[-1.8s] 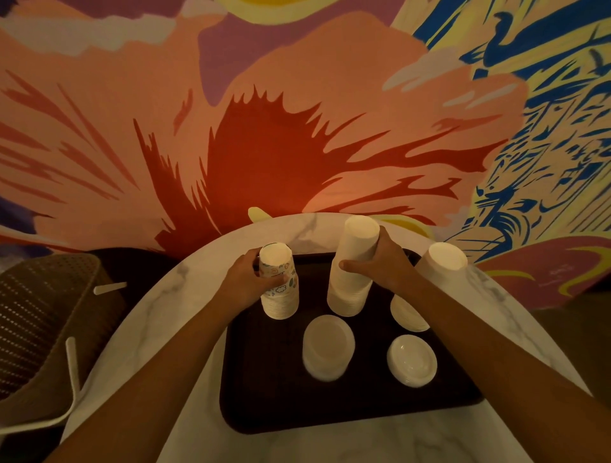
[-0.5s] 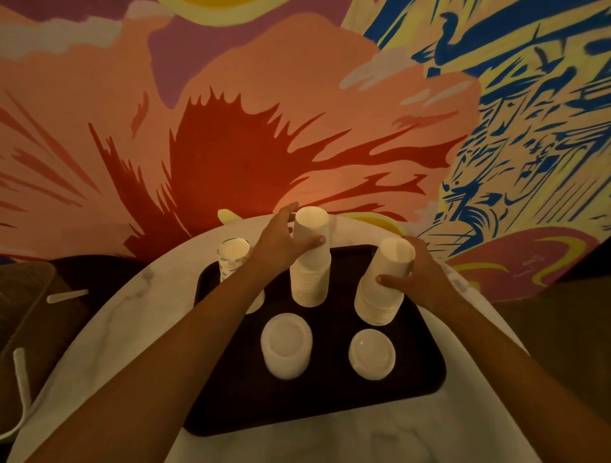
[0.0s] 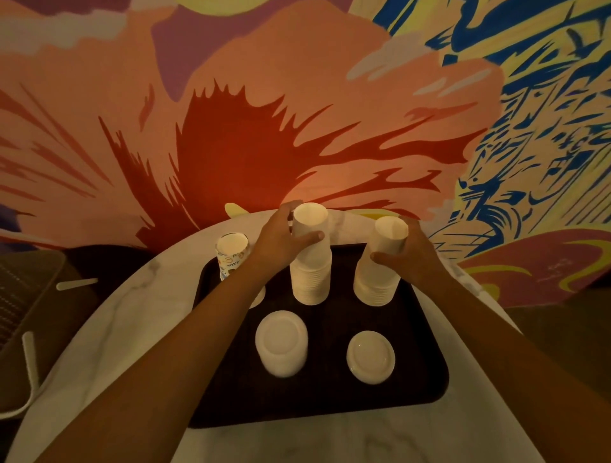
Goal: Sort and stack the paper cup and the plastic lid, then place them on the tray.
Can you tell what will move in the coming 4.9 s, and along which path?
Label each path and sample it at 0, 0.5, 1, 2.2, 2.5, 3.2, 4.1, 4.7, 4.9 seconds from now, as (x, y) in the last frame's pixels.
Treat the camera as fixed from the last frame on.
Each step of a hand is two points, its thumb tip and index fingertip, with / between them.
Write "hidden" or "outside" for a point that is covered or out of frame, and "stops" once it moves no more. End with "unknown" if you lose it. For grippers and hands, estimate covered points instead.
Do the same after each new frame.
tall stack of translucent plastic lids: (282, 343) (282, 343) (282, 344) (328, 321) stops
short stack of white plastic lids: (370, 357) (370, 357) (370, 357) (370, 357) (369, 356) (330, 372) (272, 349) (280, 354) (280, 354)
left hand: (324, 229)/(301, 197) (314, 247)/(287, 217) (267, 335)/(251, 315) (312, 315)/(306, 312) (322, 352)/(315, 352) (314, 368)/(309, 376) (256, 352)/(253, 338) (267, 316)/(263, 304) (299, 302)/(292, 292)
right hand: (369, 254)/(395, 217) (367, 252)/(396, 213) (348, 318)/(351, 292) (357, 300)/(354, 287) (376, 342)/(375, 326) (344, 364)/(347, 351) (288, 342)/(292, 330) (322, 356)/(333, 345) (350, 325)/(358, 319)

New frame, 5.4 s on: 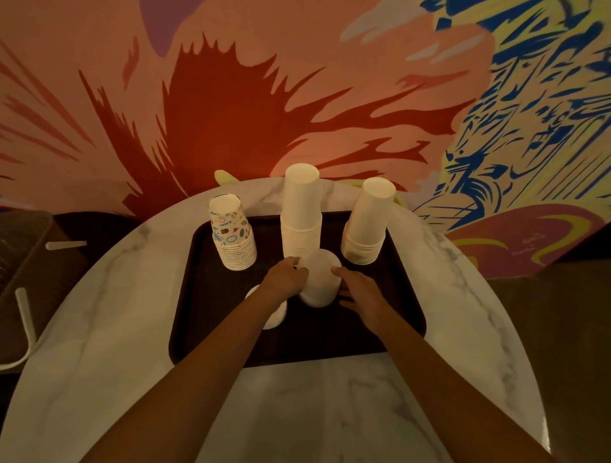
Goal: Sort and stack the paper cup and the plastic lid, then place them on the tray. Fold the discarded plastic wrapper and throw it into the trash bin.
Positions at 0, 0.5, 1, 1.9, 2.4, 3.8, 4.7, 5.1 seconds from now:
tall stack of translucent plastic lids: (319, 278) (338, 287) (338, 287) (333, 289) stops
left hand: (304, 269)/(301, 259) (291, 269)/(289, 259) (260, 310)/(245, 304) (207, 304)/(207, 295) outside outside outside outside
right hand: (330, 268)/(336, 271) (350, 275)/(356, 276) (347, 271)/(356, 273) (323, 260)/(332, 250) (106, 335)/(122, 323) outside outside outside

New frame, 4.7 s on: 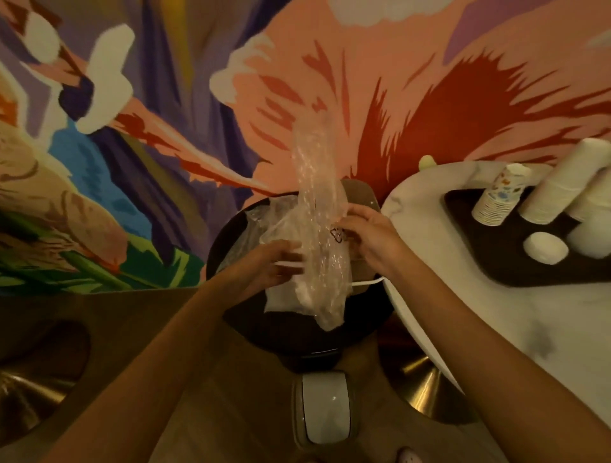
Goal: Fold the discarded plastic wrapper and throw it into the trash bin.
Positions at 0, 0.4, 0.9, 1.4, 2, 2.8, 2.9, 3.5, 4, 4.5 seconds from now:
long clear plastic wrapper: (323, 229) (376, 259) (402, 288) (407, 280) (428, 264) (408, 265) (412, 274) (415, 293) (383, 329) (327, 387)
left hand: (302, 243)/(305, 244) (376, 254)/(376, 240) (416, 251)/(415, 269) (411, 264)/(394, 250) (435, 283)/(427, 270) (420, 257)/(404, 244) (425, 268)/(418, 253) (434, 287)/(434, 279) (397, 320)/(394, 309) (318, 390)/(314, 374)
right hand: (331, 221)/(332, 209) (398, 241)/(395, 230) (447, 250)/(428, 244) (424, 267)/(411, 258) (458, 260)/(453, 243) (453, 271)/(450, 241) (455, 268)/(446, 243) (447, 283)/(441, 278) (401, 327)/(398, 309) (341, 380)/(337, 371)

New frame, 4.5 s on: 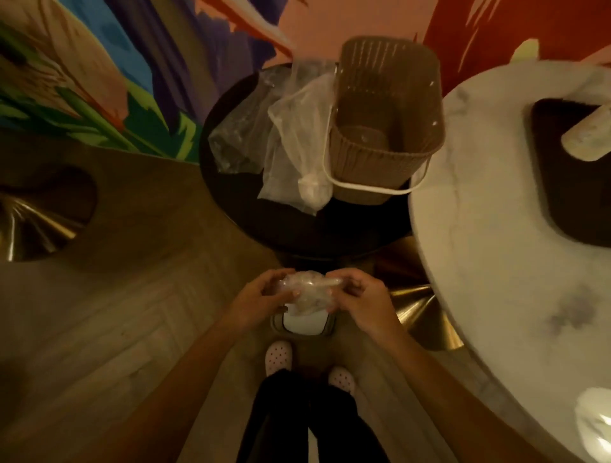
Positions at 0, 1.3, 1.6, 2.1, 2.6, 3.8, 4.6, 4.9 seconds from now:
whitish crumpled plastic wrapper: (305, 138) (305, 138) (305, 138) (305, 138) (302, 122) (406, 119) (414, 171) (410, 177)
white trash bin swing lid: (305, 321) (319, 289) (307, 302) stops
left hand: (298, 291)/(298, 274) (286, 299)/(281, 286) (283, 298)/(279, 289) (263, 229)/(265, 218) (261, 195)/(263, 189) (390, 130)/(390, 134) (405, 132)/(411, 143) (425, 100)/(434, 116)
right hand: (327, 289)/(325, 279) (303, 322)/(302, 321) (294, 305)/(292, 298) (296, 212)/(293, 204) (317, 205)/(305, 168) outside (483, 146)/(472, 148) (428, 167)/(432, 132)

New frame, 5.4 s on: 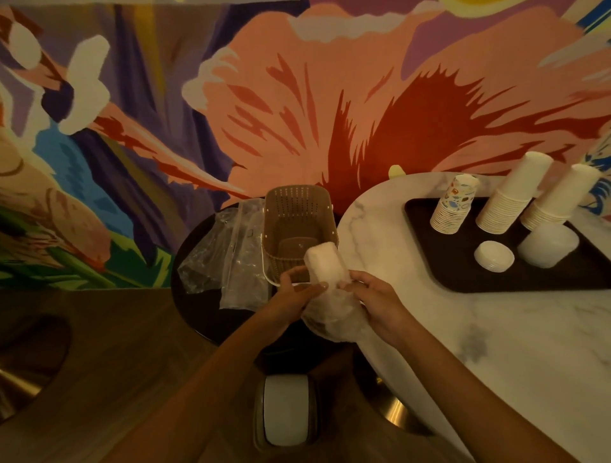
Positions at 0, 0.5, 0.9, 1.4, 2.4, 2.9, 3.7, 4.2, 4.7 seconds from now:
whitish crumpled plastic wrapper: (331, 291) (328, 296) (325, 288) (308, 296) (269, 402) (286, 436) hidden hidden hidden
white trash bin swing lid: (285, 410) (285, 410) (285, 410) (285, 410) (285, 410) (285, 410) (299, 387) (285, 404) (285, 404)
left hand: (326, 281)/(309, 266) (305, 258)/(332, 289) (323, 287)/(326, 275) (285, 283)/(302, 286) (251, 405)/(251, 400) (240, 424)/(238, 421) (263, 410)/(259, 404) (244, 413)/(247, 401) (215, 336)/(217, 326)
right hand: (338, 283)/(335, 274) (356, 285)/(343, 277) (334, 289)/(335, 275) (332, 303)/(321, 298) (272, 396)/(271, 384) (291, 424)/(282, 419) (289, 437)/(293, 433) (265, 410)/(264, 403) (243, 327)/(244, 316)

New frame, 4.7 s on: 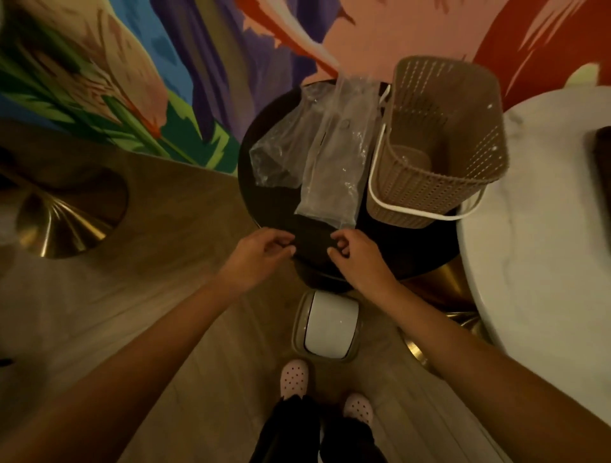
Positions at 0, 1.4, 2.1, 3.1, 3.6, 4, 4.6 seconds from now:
wide clear plastic wrapper: (341, 153) (323, 180) (437, 156) (462, 197) (445, 205) (431, 220) (451, 191)
left hand: (293, 248)/(295, 236) (246, 233)/(257, 226) (454, 128)/(449, 123) (526, 168)/(507, 184) (504, 138)/(505, 187) (497, 213)/(477, 170) (524, 208)/(516, 176)
right hand: (328, 246)/(329, 233) (332, 161)/(325, 159) (568, 127)/(563, 102) (590, 220)/(580, 178) outside/(580, 197) (594, 231)/(575, 213) (563, 214)/(584, 171)

